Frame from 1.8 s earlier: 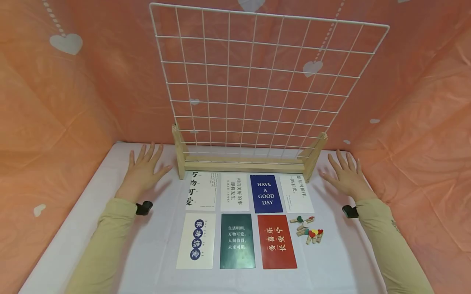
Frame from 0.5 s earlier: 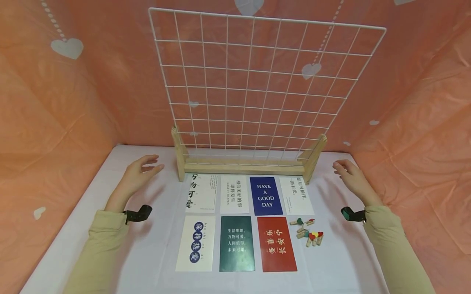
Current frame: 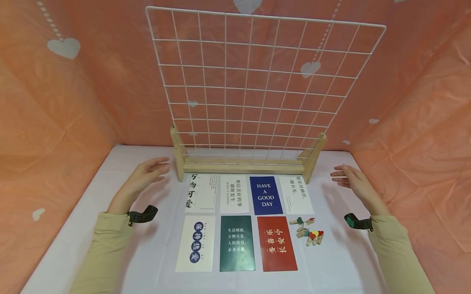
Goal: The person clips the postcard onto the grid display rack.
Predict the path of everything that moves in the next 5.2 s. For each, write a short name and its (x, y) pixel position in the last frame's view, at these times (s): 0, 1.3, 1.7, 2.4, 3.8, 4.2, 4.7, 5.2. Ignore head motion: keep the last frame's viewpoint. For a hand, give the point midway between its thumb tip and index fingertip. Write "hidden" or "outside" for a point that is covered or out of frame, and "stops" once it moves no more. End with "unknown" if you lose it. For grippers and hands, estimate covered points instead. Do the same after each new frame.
left hand: (165, 163) (177, 180) (182, 182) (184, 183) (190, 185) stops
right hand: (335, 167) (322, 191) (320, 194) (319, 194) (318, 196) stops

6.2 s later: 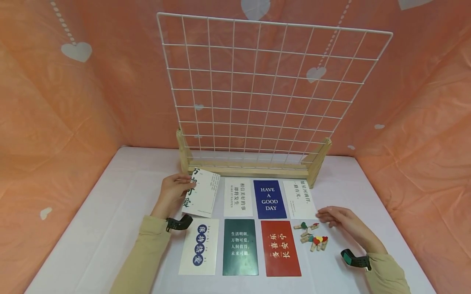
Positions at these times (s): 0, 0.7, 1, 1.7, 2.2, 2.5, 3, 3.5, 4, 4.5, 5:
white postcard with large dark green calligraphy: (202, 193) (198, 189) (199, 187) (199, 188) (200, 187) (202, 187) (202, 186) (202, 185) (203, 183) (204, 178) (207, 170)
wooden clip with red heart: (314, 226) (314, 226) (314, 226) (313, 226) (312, 228) (312, 227) (311, 223) (312, 212) (307, 202) (297, 192) (281, 184)
left hand: (190, 181) (186, 178) (186, 177) (185, 178) (186, 178) (187, 178) (188, 177) (187, 176) (189, 174) (186, 169) (188, 163)
right hand: (320, 210) (316, 217) (315, 220) (311, 224) (309, 224) (308, 224) (310, 221) (313, 212) (306, 202) (296, 192) (281, 182)

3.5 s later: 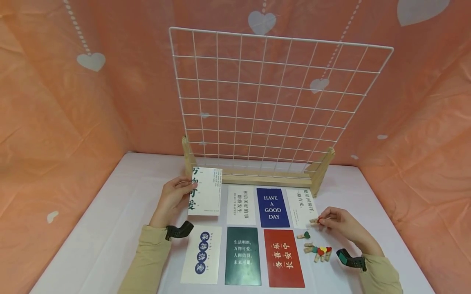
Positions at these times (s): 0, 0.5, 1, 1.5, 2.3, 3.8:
white postcard with large dark green calligraphy: (205, 191) (207, 189) (208, 184) (211, 176) (210, 169) (218, 148)
wooden clip with red heart: (315, 220) (310, 210) (300, 200) (285, 191) (266, 178) (249, 145)
left hand: (192, 181) (193, 180) (191, 174) (193, 168) (191, 162) (199, 142)
right hand: (316, 220) (310, 210) (299, 200) (284, 189) (265, 179) (250, 143)

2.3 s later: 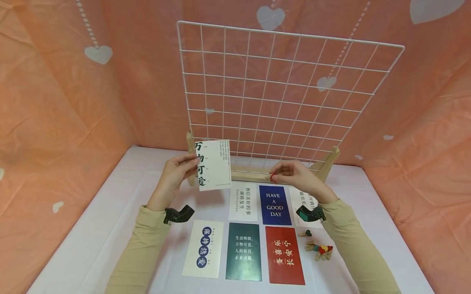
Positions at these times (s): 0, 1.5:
white postcard with large dark green calligraphy: (213, 165) (222, 145)
wooden clip with red heart: (269, 176) (254, 142)
left hand: (195, 158) (203, 137)
right hand: (269, 177) (254, 140)

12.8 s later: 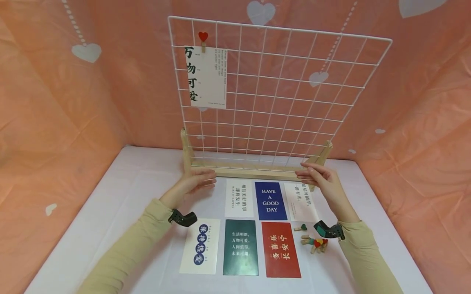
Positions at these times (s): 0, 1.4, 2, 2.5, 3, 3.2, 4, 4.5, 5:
left hand: (210, 174) (218, 184) (220, 184) (223, 184) (227, 183) stops
right hand: (302, 166) (321, 213) (323, 218) stops

